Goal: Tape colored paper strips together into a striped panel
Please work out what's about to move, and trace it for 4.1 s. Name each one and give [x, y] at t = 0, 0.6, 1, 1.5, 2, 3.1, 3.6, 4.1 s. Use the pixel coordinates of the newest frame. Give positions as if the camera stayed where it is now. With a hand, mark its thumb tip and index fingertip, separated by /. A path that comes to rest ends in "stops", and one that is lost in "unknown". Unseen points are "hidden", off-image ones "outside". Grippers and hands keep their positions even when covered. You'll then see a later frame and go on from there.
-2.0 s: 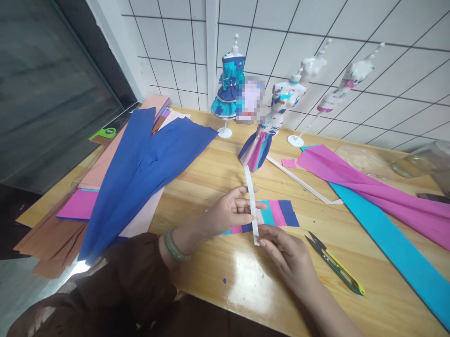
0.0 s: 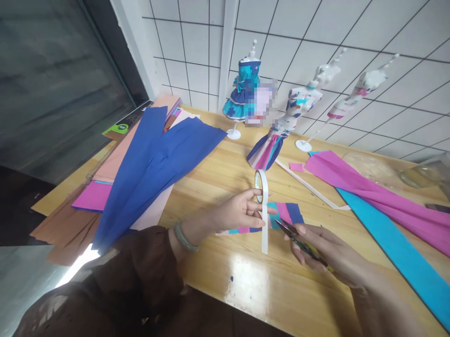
white tape roll: [262, 187] [272, 202] [273, 202] [268, 190] [251, 174] [267, 189] [279, 205] [278, 205]
yellow and black thread snips: [302, 244] [298, 248] [299, 253] [317, 241] [294, 241] [289, 233] [290, 241] [288, 241]
left hand: [269, 227]/[268, 199] [275, 247]/[279, 219] [275, 246]/[278, 219] [272, 233]/[273, 202] [260, 208]/[259, 184] [271, 233]/[272, 202] [269, 250]/[279, 225] [270, 249]/[279, 221]
right hand: [293, 227]/[292, 251] [289, 233]/[281, 253] [291, 240]/[283, 262] [309, 230]/[307, 251] [288, 237]/[275, 244] [286, 232]/[290, 252] [285, 237]/[275, 252] [283, 237]/[275, 253]

